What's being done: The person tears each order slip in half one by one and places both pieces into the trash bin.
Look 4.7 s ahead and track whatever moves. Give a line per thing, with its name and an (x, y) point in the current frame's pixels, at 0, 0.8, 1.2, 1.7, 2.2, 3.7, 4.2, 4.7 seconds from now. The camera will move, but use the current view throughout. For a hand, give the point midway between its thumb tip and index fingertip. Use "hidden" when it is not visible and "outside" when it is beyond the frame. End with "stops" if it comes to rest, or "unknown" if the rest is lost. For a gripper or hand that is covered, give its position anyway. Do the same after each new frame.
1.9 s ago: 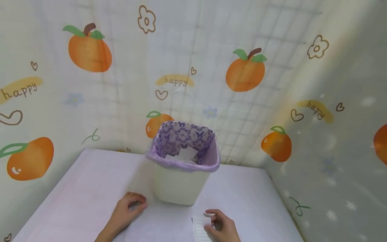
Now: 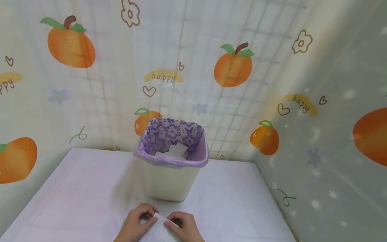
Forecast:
white lined paper order slip: (160, 230) (162, 235) (161, 236) (166, 234) (169, 221) (179, 188) (181, 175) (180, 159)
left hand: (170, 213) (173, 218) (175, 216) (179, 215) (182, 205) (192, 174) (193, 161) (192, 146)
right hand: (179, 217) (179, 218) (177, 217) (180, 216) (184, 206) (197, 173) (200, 162) (200, 148)

